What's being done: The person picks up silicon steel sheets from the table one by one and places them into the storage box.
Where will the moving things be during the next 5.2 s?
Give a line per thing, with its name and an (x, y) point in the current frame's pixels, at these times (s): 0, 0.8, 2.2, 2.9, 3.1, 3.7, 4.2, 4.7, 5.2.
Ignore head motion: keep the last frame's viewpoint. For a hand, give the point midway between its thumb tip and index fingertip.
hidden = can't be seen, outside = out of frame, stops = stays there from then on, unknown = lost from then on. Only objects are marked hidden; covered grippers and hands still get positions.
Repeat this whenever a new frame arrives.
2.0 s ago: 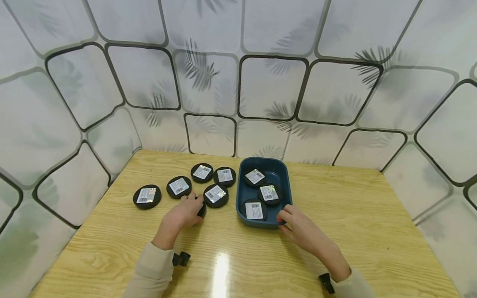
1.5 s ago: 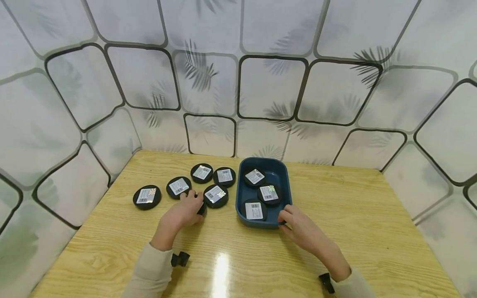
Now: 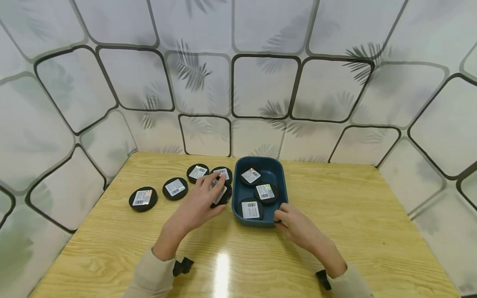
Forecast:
black disc with barcode label: (219, 194) (235, 192) (251, 202) (252, 204) stops
left hand: (225, 190) (242, 189) (260, 203) stops

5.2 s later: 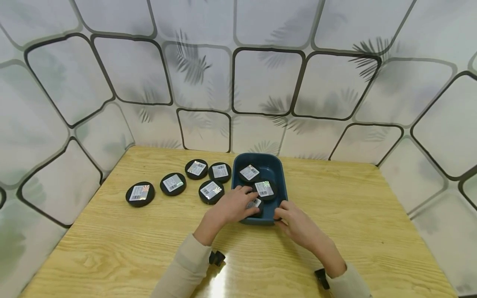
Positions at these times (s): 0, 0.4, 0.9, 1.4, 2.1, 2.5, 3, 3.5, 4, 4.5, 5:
left hand: (259, 202) (257, 200) (247, 185) (235, 179) (225, 176) (220, 178) (221, 183) (219, 187) (219, 189) (220, 190) (220, 193)

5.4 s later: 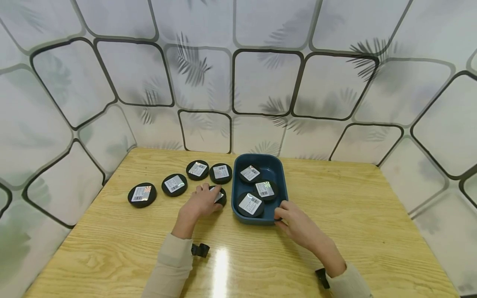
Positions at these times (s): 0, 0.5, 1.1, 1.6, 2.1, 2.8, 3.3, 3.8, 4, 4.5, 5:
black disc with barcode label: (215, 196) (216, 199) (218, 201) (219, 199) (218, 196) (217, 186) (224, 175) (237, 168) (242, 166) (247, 167) (250, 168)
left hand: (221, 197) (223, 199) (224, 200) (225, 198) (223, 195) (221, 187) (229, 177) (241, 169) (245, 167) (252, 167) (255, 169)

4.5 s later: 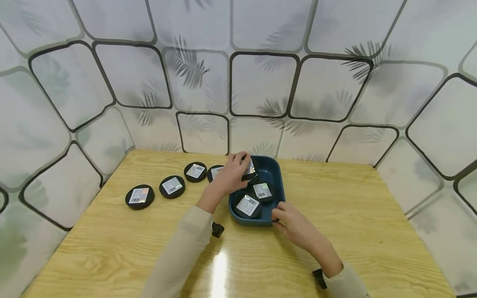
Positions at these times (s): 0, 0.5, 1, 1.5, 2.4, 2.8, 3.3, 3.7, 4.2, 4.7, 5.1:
left hand: (249, 168) (252, 170) (254, 172) (254, 173) (252, 176) (252, 176) (253, 175) (252, 169) (233, 163) (194, 164) (171, 172)

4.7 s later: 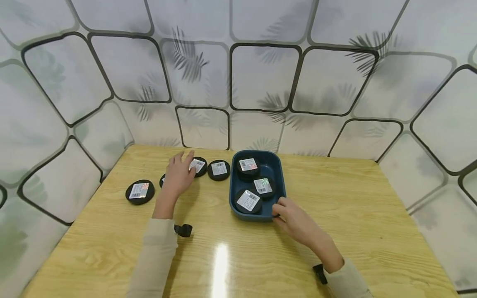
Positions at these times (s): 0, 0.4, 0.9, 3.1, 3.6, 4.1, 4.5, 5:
black disc with barcode label: (140, 192) (140, 192) (141, 191) (144, 200) (151, 204) (154, 198) (158, 185) (174, 176)
left hand: (194, 159) (171, 167) (152, 180) (153, 201) (159, 202) (161, 193) (164, 182) (179, 170)

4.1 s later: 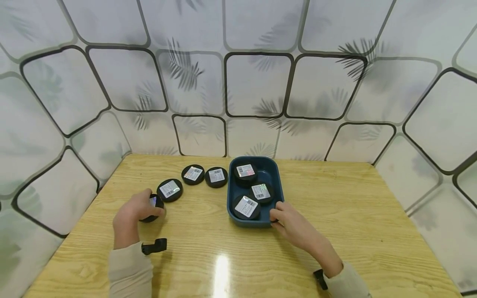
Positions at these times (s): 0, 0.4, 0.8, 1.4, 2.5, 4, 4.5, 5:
black disc with barcode label: (151, 207) (155, 193) (171, 183) (210, 181) (257, 183) (262, 186) stops
left hand: (158, 201) (161, 190) (176, 178) (217, 177) (266, 179) (272, 189) (260, 188) (236, 184)

